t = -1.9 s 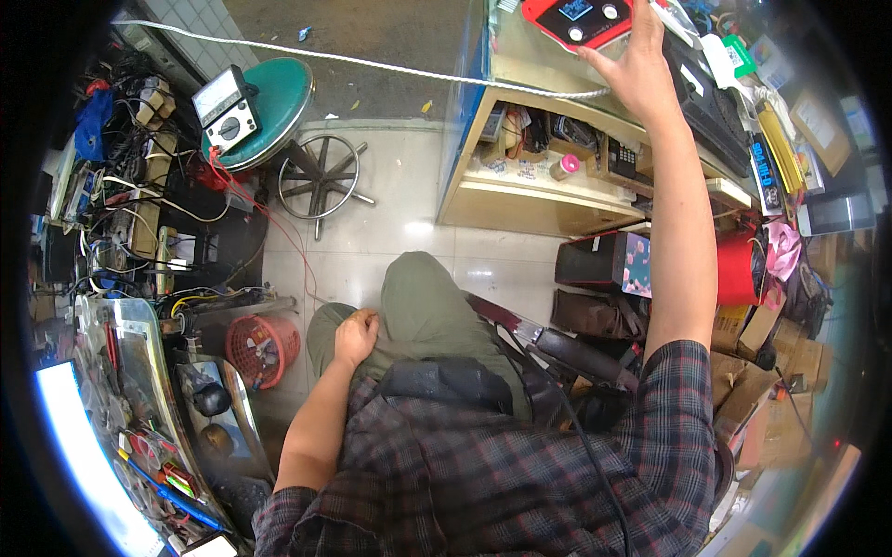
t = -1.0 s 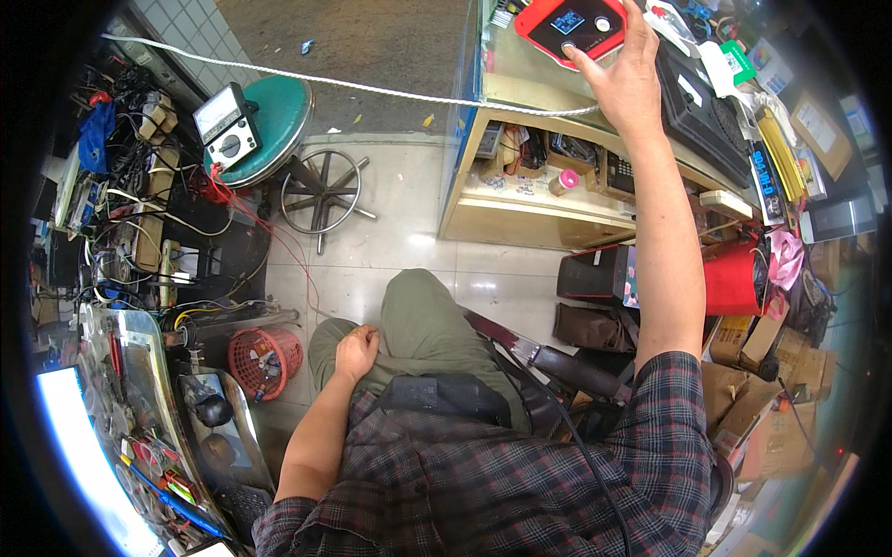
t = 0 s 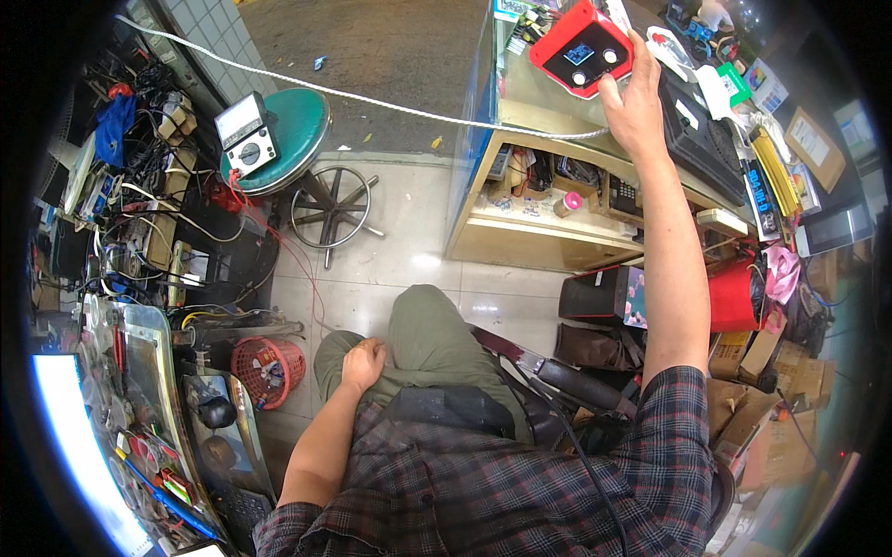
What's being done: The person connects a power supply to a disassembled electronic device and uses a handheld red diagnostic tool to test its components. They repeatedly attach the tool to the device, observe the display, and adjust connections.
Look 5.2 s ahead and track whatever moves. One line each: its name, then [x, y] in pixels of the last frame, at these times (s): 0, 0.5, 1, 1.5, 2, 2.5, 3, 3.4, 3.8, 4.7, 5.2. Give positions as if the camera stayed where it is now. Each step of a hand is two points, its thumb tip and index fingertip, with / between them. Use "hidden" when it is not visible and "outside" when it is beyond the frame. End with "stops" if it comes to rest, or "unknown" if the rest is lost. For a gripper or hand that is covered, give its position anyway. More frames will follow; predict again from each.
left hand: [382, 348]/[380, 345] [384, 348]/[380, 345] [383, 349]/[380, 345] [370, 341]/[367, 334] [381, 276]/[375, 260] [375, 304]/[364, 290] [384, 222]/[383, 214] [441, 38]/[466, 22] [493, 35]/[548, 1] [502, 45]/[558, 12] [493, 56]/[541, 9]
right hand: [607, 75]/[633, 32] [617, 85]/[644, 41] [612, 80]/[643, 35] [565, 101]/[571, 63] [484, 127]/[480, 103] [455, 154]/[480, 122] [456, 126]/[469, 124] [462, 124]/[468, 123] [462, 117]/[468, 120] stops

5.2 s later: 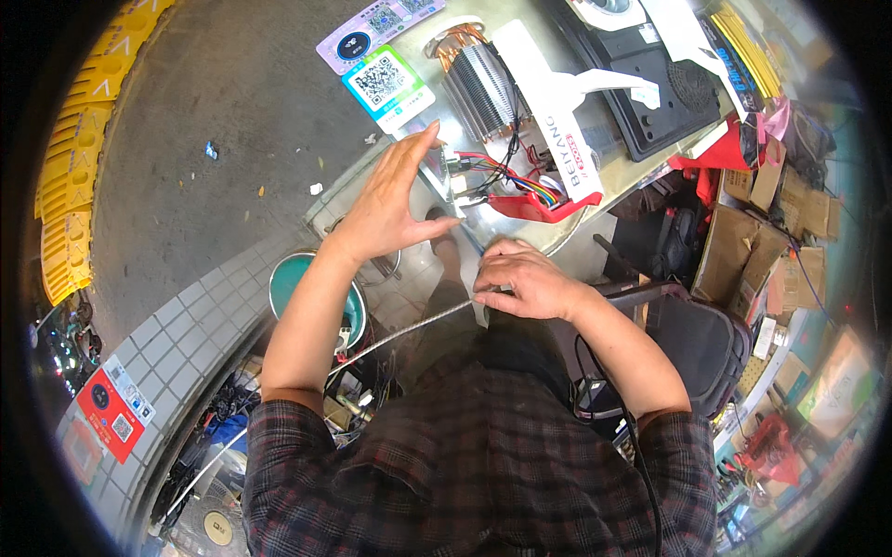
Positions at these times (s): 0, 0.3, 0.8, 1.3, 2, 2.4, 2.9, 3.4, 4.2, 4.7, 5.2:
left hand: [449, 222]/[436, 119] [450, 225]/[433, 122] [434, 268]/[385, 179] [486, 369]/[498, 353] [431, 343]/[428, 336] [435, 343]/[430, 337] [449, 347]/[438, 339] [435, 337]/[432, 334] [444, 336]/[444, 343] [367, 39]/[372, 41] [389, 43]/[409, 45]
right hand: [481, 303]/[483, 290] [482, 303]/[484, 290] [483, 305]/[484, 293] [485, 305]/[488, 295] [490, 298]/[489, 293] [487, 301]/[486, 292] [495, 311]/[492, 299] [544, 318]/[541, 306] [598, 188]/[595, 175] [605, 205]/[602, 187] [609, 231]/[603, 197]

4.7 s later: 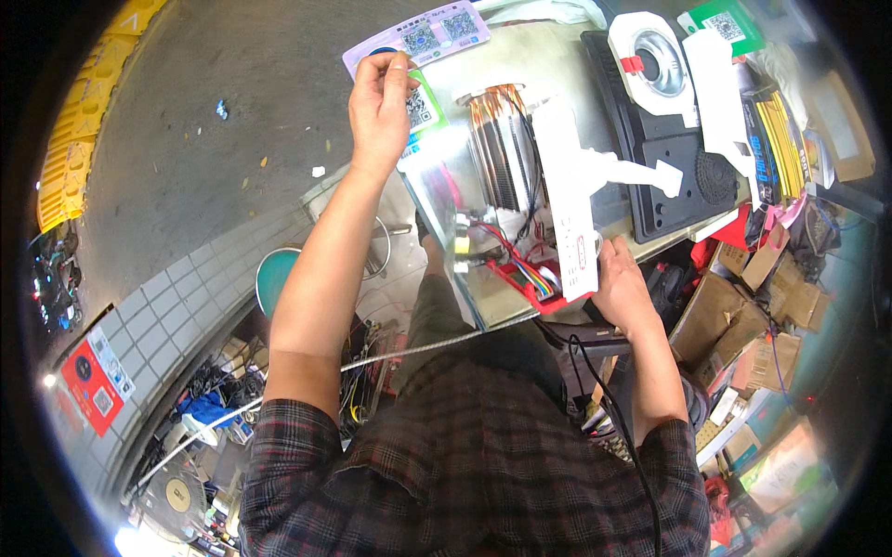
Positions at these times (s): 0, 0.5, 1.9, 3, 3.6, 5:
left hand: [400, 61]/[405, 62] [422, 73]/[442, 76] [477, 119]/[491, 94] [482, 418]/[487, 401] [413, 448]/[412, 446] [444, 382]/[442, 349]
right hand: [598, 272]/[600, 255] [596, 297]/[598, 263] [592, 285]/[600, 256] [601, 275]/[603, 264] [599, 275]/[601, 261] [612, 276]/[606, 257]

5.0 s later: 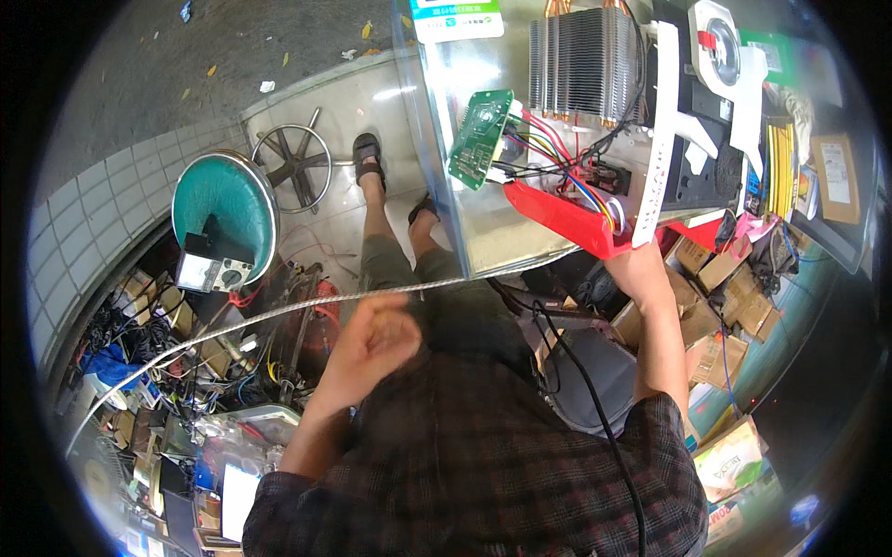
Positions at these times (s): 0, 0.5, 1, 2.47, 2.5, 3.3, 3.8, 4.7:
opened red and white LED light with display and heatsink: [590, 139] [590, 139] [590, 139] [590, 139] [590, 139] [589, 156] stops
left hand: [411, 344]/[407, 298] [432, 197]/[378, 149] [397, 267]/[372, 223] [347, 323]/[346, 329] [343, 320]/[342, 326] [328, 318]/[336, 322] [330, 319]/[337, 325] [336, 317]/[343, 326]
right hand: [606, 240]/[604, 219] [606, 226]/[615, 211] [602, 225]/[607, 206] [563, 289]/[577, 278] [583, 285]/[601, 274] [619, 262]/[634, 208] [612, 253]/[631, 247] [611, 264]/[611, 244]

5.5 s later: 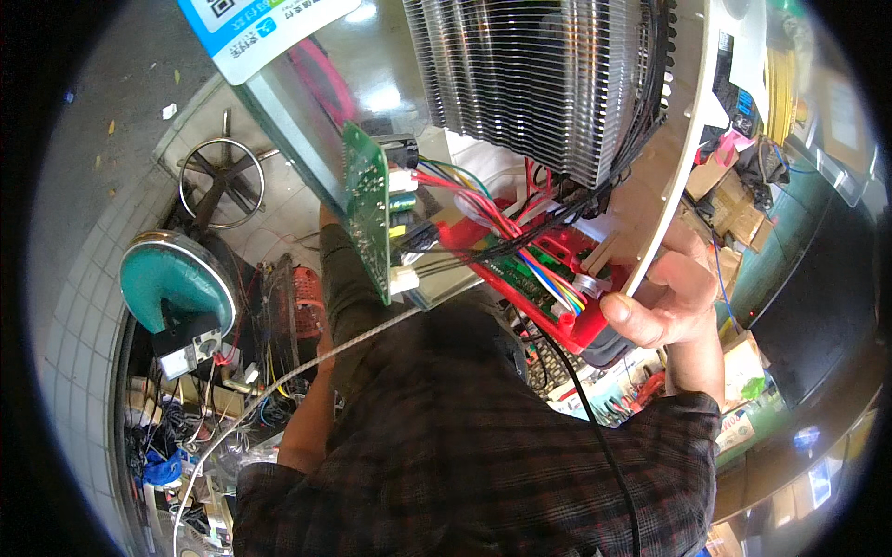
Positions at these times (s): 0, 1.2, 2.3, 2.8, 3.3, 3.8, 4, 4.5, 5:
opened red and white LED light with display and heatsink: [544, 181] [543, 142] [466, 53] [467, 33] [494, 22] [494, 41] [490, 44] [522, 22] [558, 7]
left hand: [321, 316]/[333, 316] [319, 313]/[332, 313] [323, 313]/[325, 306] [332, 311]/[329, 305] [335, 321]/[334, 314] [325, 295]/[321, 290] [353, 297]/[336, 290] [393, 283]/[370, 271] [378, 260]/[358, 257]
right hand: [579, 306]/[635, 257] [585, 285]/[591, 243] [575, 254]/[587, 249] [576, 250]/[586, 239] [585, 239]/[604, 221] [582, 257]/[609, 271] [588, 266]/[627, 233] [591, 238]/[620, 241] [596, 239]/[635, 227]

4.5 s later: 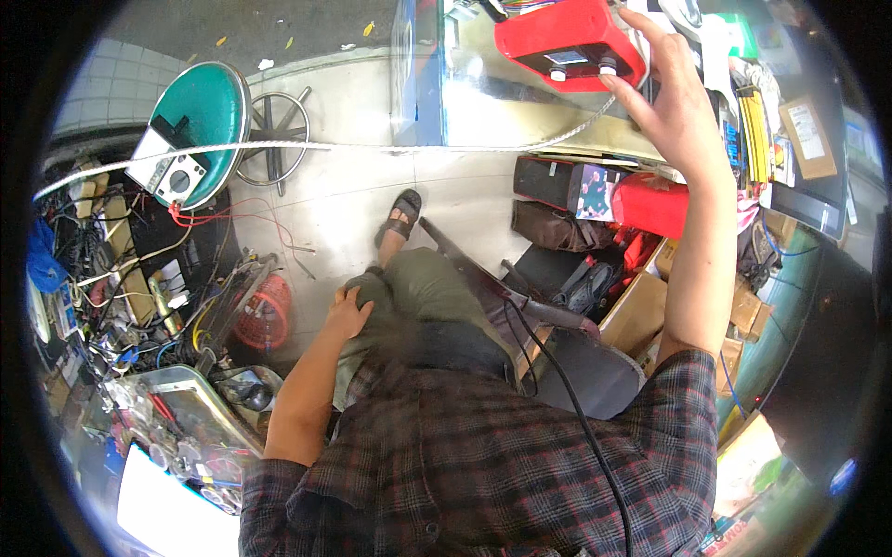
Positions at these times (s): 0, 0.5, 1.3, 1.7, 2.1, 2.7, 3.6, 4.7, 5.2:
left hand: [370, 303]/[352, 286] [365, 276]/[346, 271] [341, 279]/[322, 274] [344, 272]/[325, 267] stops
right hand: [612, 79]/[621, 13] [616, 74]/[627, 12] [614, 68]/[635, 4] [614, 58]/outside [616, 54]/[633, 0] [617, 56]/outside [615, 62]/[638, 2] [570, 69]/[587, 4] [570, 68]/[583, 9]

